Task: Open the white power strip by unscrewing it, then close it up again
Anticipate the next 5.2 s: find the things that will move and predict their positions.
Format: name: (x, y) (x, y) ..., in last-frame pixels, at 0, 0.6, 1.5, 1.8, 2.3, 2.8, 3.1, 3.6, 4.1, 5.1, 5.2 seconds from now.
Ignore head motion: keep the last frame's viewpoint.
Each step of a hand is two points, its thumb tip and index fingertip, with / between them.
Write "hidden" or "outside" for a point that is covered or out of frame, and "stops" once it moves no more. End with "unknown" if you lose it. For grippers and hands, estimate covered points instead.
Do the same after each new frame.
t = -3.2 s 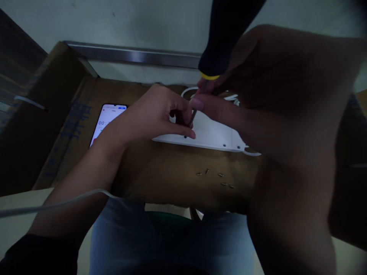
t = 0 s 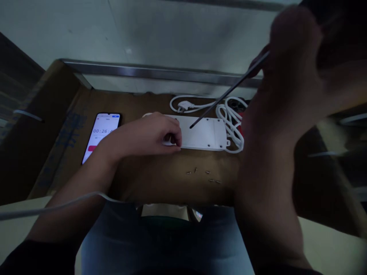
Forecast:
black and yellow screwdriver: (265, 57) (256, 58) (213, 62) (198, 66) (193, 72) (120, 34) (110, 37) (109, 37) hidden (128, 35) (125, 38)
small metal screw: (175, 144) (196, 170) (188, 174) (188, 174) (188, 174) (188, 174) hidden hidden hidden hidden hidden
left hand: (176, 146)/(178, 150) (193, 168)/(196, 171) (152, 121)/(163, 107) (132, 79)/(140, 77) (99, 59)/(101, 40) (141, 109)/(148, 106) (139, 108)/(147, 107) (133, 91)/(143, 93) (128, 87)/(136, 96) (135, 81)/(137, 97) (139, 83)/(138, 98)
right hand: (286, 5)/(276, 11) (271, 21)/(318, 11) (181, 77)/(191, 66) (168, 88)/(177, 77) (170, 93)/(176, 81) (135, 78)/(130, 76) unknown

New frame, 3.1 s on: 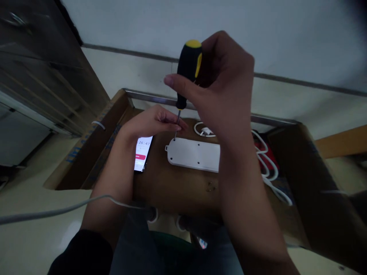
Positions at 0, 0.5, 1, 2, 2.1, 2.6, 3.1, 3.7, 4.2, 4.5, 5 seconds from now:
black and yellow screwdriver: (183, 93) (187, 96) (196, 62) (193, 92) (191, 93) (188, 91) (190, 91) (192, 93) (194, 92) (196, 92) (186, 88)
left hand: (182, 131)/(184, 130) (187, 123)/(189, 122) (185, 120)/(182, 123) (189, 116)/(182, 123) (191, 118)/(182, 124) (188, 117)/(175, 120) (191, 118)/(175, 118) (191, 123)/(181, 125) (185, 122)/(172, 122) (191, 129)/(186, 131) (188, 121)/(178, 122)
right hand: (165, 81)/(198, 77) (184, 91)/(187, 69) (151, 21)/(186, 66) (172, 104)/(196, 101) (175, 105)/(195, 107) (178, 111)/(180, 104) (179, 108)/(188, 102) (178, 111)/(183, 108) (178, 108)/(194, 108) (185, 110)/(186, 107) (183, 107)/(183, 103)

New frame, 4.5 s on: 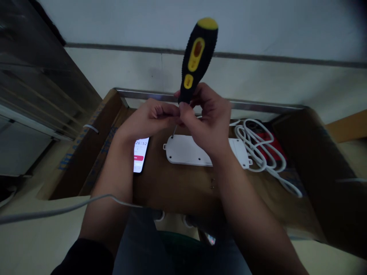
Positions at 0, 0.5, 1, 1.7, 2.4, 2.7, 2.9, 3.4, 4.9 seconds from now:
black and yellow screwdriver: (189, 82) (177, 79) (185, 79) (179, 81) (181, 76) (180, 78) (185, 77) (189, 80) (189, 82)
left hand: (187, 124)/(182, 127) (183, 115)/(173, 118) (186, 116)/(179, 120) (186, 122)/(179, 123) (182, 116)/(171, 114) (185, 118)/(174, 115) (184, 122)/(178, 122) (179, 118)/(173, 118) (169, 149)/(169, 140)
right hand: (178, 104)/(179, 101) (175, 101)/(176, 96) (178, 100)/(175, 86) (180, 99)/(171, 93) (173, 103)/(174, 93) (170, 105)/(179, 98) (178, 103)/(178, 96) (170, 108)/(178, 99) (171, 110)/(173, 113)

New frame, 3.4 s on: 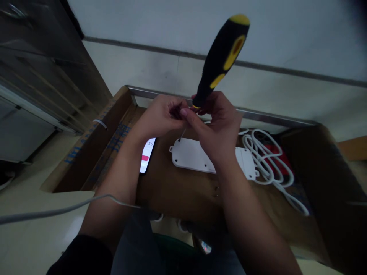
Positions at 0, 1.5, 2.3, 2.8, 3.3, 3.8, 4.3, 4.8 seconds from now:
left hand: (191, 122)/(184, 121) (175, 151)/(175, 142) (176, 156)/(177, 143) (177, 155)/(176, 142) (178, 154)/(176, 142) stops
right hand: (184, 110)/(193, 103) (184, 113)/(185, 116) (189, 114)/(181, 115) stops

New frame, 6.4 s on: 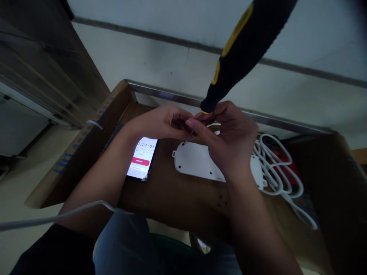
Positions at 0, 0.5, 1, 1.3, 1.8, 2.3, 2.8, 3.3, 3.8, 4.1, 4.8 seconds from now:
black and yellow screwdriver: (216, 91) (218, 87) (218, 90) (217, 93) (217, 93) (218, 93) (216, 95) (210, 95) (207, 94) (217, 102) (209, 96)
left hand: (199, 143)/(196, 137) (200, 140)/(193, 132) (195, 138)/(190, 134) (181, 156)/(182, 146) (181, 156)/(182, 147) (181, 156)/(183, 146) (181, 153)/(182, 145) (192, 143)/(184, 138) (197, 140)/(186, 138) (201, 145)/(193, 139) (196, 142)/(193, 139)
right hand: (189, 122)/(202, 121) (193, 120)/(204, 119) (194, 118)/(195, 126) (197, 118)/(196, 129) (197, 117)/(196, 128) (199, 118)/(198, 129) (196, 119)/(194, 127) (189, 123)/(196, 119) (189, 124)/(189, 123) (188, 121)/(203, 119) (192, 121)/(199, 121)

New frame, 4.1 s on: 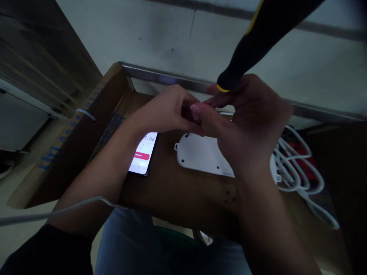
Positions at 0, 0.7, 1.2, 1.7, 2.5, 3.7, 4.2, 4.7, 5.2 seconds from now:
black and yellow screwdriver: (230, 78) (221, 71) (225, 73) (227, 71) (225, 71) (221, 73) (223, 72) (219, 73) (219, 72)
left hand: (208, 135)/(198, 129) (202, 132)/(198, 129) (207, 131)/(198, 125) (198, 141)/(190, 133) (186, 146)/(184, 140) stops
right hand: (193, 106)/(211, 102) (197, 105)/(207, 103) (199, 107)/(205, 110) (196, 107)/(200, 104) (200, 103)/(203, 118) (197, 105)/(202, 122) stops

